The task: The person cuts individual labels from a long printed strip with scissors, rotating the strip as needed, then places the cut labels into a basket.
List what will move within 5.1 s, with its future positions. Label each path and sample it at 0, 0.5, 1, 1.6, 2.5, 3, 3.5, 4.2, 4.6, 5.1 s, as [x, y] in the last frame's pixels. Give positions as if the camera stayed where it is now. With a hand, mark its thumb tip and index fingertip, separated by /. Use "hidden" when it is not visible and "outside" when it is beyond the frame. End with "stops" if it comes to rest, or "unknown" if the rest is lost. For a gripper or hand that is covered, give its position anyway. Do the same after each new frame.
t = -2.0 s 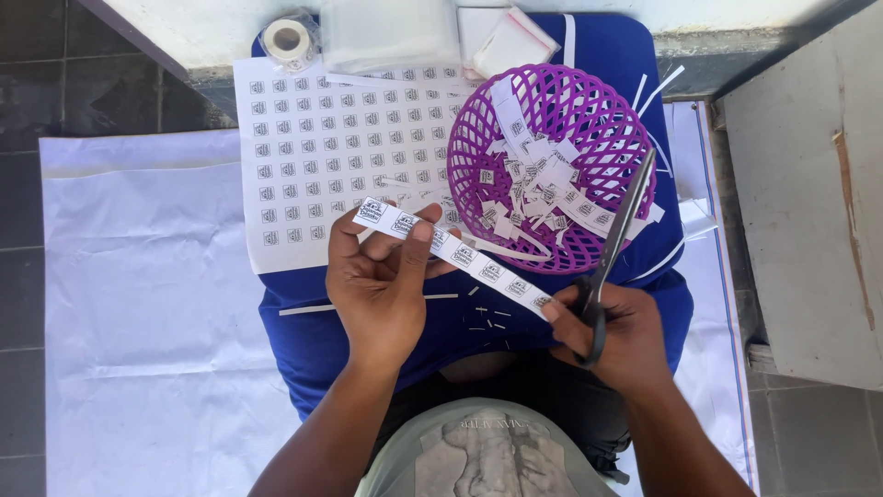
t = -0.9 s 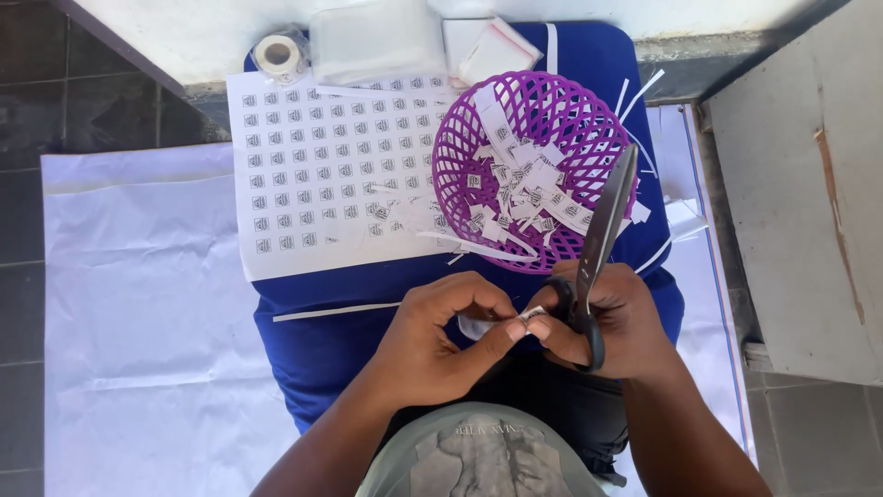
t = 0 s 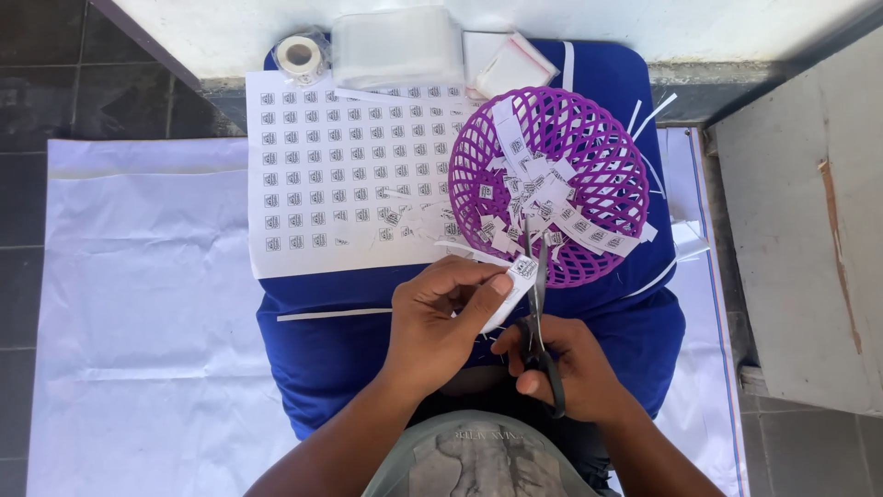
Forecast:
black-handled scissors: [535, 311] [541, 289] [525, 302] [532, 272] [508, 306] [521, 312] [529, 315] stops
long printed label strip: [506, 295] [469, 269] [464, 263] [470, 259] [435, 208] [479, 218] [492, 224] stops
left hand: [502, 290]/[506, 278] [461, 266]/[459, 248] [438, 234]/[429, 218] [478, 295]/[480, 262] [457, 265]/[445, 244] [493, 288]/[477, 260] [504, 294]/[488, 268] [505, 298]/[489, 272] stops
right hand: [517, 386]/[499, 356] [513, 348]/[505, 332] [486, 354]/[488, 348] [491, 320]/[493, 316] [496, 396]/[494, 365] [517, 404]/[507, 375] [526, 414]/[516, 383] [523, 413]/[522, 386] stops

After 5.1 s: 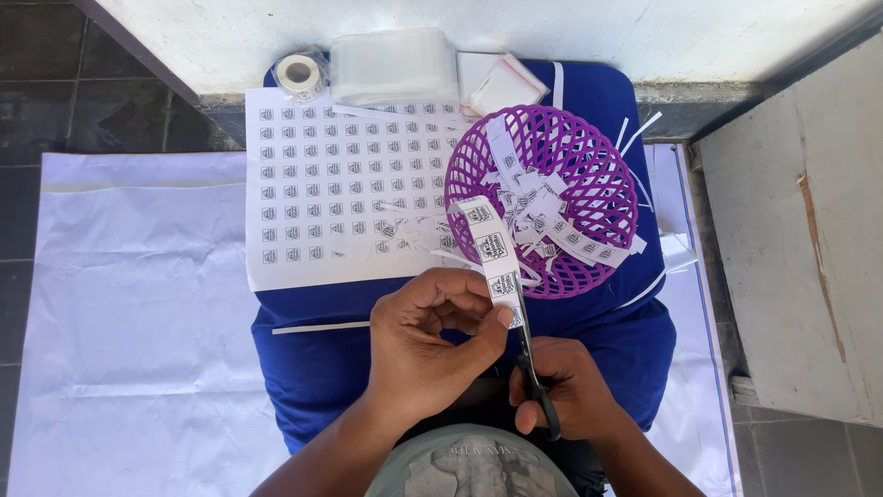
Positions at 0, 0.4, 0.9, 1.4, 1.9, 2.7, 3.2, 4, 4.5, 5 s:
long printed label strip: [491, 247] [486, 255] [482, 259] [492, 253] [503, 256] [500, 244] [493, 250] [503, 249] [508, 253] [498, 249]
left hand: [504, 318]/[488, 293] [494, 301]/[486, 300] [497, 306]/[482, 312] [498, 295]/[488, 291] [510, 299]/[500, 292] [512, 300]/[504, 296] [498, 286]/[490, 284] [512, 290]/[503, 294] [515, 300]/[509, 298] [502, 281]/[494, 285]

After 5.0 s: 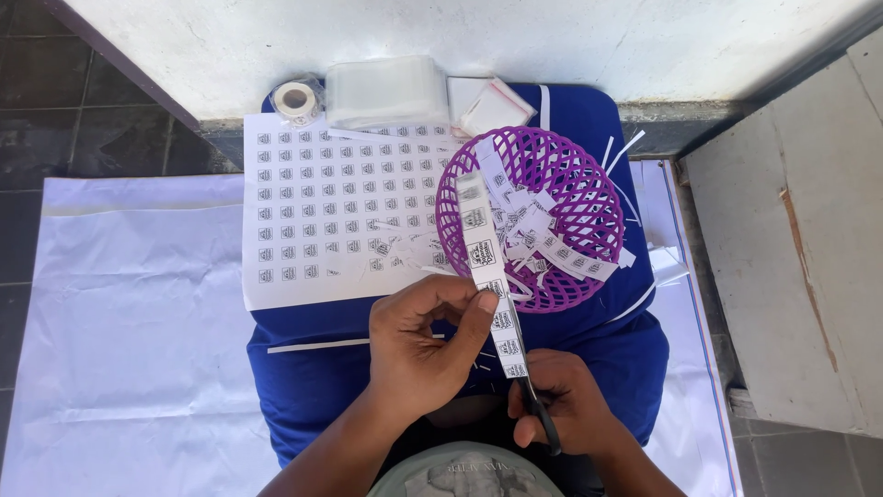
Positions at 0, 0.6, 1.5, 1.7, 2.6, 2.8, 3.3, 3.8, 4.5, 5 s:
long printed label strip: [487, 272] [492, 280] [501, 287] [494, 279] [501, 293] [502, 291] [497, 281] [514, 330] [511, 309] [507, 311]
left hand: [492, 303]/[484, 307] [494, 304]/[486, 310] [503, 317]/[493, 321] [491, 302]/[484, 301] [501, 312]/[491, 321] [503, 316]/[492, 324] [501, 308]/[496, 307] [506, 315]/[497, 315] [512, 323]/[505, 330] [500, 302]/[495, 303]
right hand: [511, 444]/[518, 419] [510, 441]/[520, 421] [512, 437]/[518, 415] [508, 439]/[516, 415] [507, 439]/[518, 411] [511, 437]/[518, 410] [515, 440]/[518, 412] [504, 430]/[518, 409] stops

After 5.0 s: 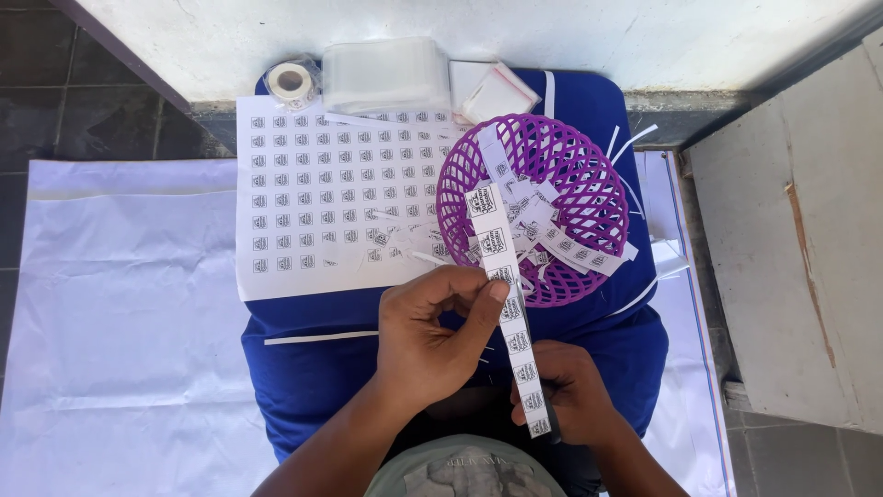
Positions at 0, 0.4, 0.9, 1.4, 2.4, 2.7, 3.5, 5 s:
long printed label strip: [509, 304] [511, 305] [519, 314] [524, 320] [514, 328] [521, 334] [518, 345] [518, 352]
left hand: [502, 294]/[496, 296] [504, 296]/[496, 302] [514, 306]/[506, 310] [519, 313]/[508, 322] [505, 297]/[491, 305] [509, 304]/[498, 313] [505, 305]/[494, 309] [502, 303]/[490, 320]

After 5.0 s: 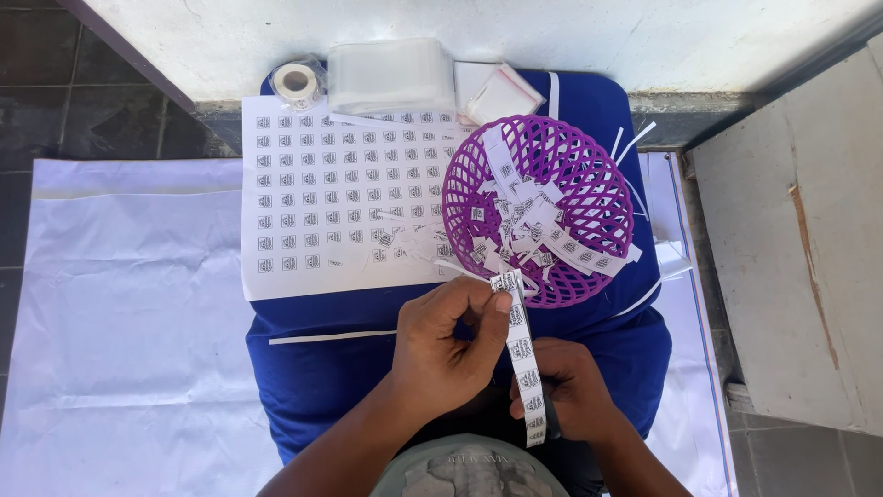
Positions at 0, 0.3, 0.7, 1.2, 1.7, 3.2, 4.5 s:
black-handled scissors: [530, 341] [530, 342] [531, 339] [519, 326] [526, 323] [537, 332] [555, 334]
long printed label strip: [521, 353] [522, 354] [522, 350] [508, 339] [468, 306] [472, 265] [502, 306]
left hand: [506, 304]/[494, 321] [505, 303]/[494, 321] [509, 302]/[496, 321] [489, 279]/[487, 292] [460, 259]/[455, 238] [502, 265]/[495, 266] [542, 313]/[539, 305]
right hand: [502, 415]/[516, 397] [500, 414]/[515, 397] [499, 406]/[512, 392] [500, 381]/[504, 382] [504, 379]/[509, 383] [522, 411]/[516, 383] [549, 417]/[525, 386]

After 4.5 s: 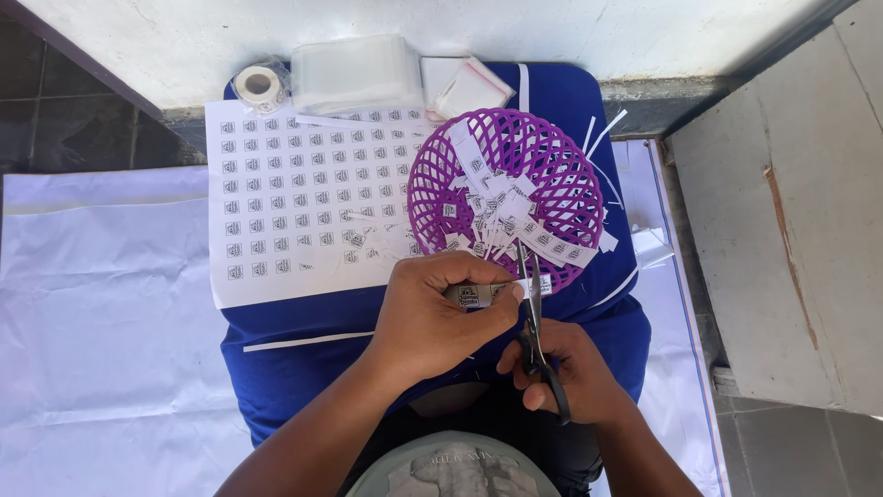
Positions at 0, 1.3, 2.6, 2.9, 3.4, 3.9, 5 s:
black-handled scissors: [533, 320] [534, 314] [597, 323] [606, 330] [627, 361] [635, 365] [693, 343]
long printed label strip: [475, 294] [474, 288] [462, 308] [443, 386] [426, 343] [457, 369] [462, 356]
small cut printed label: hidden hidden [505, 332] [505, 332] [504, 334] hidden [579, 372]
left hand: [514, 299]/[511, 291] [510, 282]/[508, 278] [486, 299]/[484, 273] [508, 359]/[508, 367] [500, 347]/[492, 332] [515, 345]/[511, 344] [544, 363]/[582, 355]
right hand: [526, 402]/[506, 373] [512, 380]/[515, 373] [554, 378]/[558, 351] [549, 344]/[561, 345] [571, 344]/[577, 353] [571, 353]/[577, 360] [578, 363]/[582, 350]

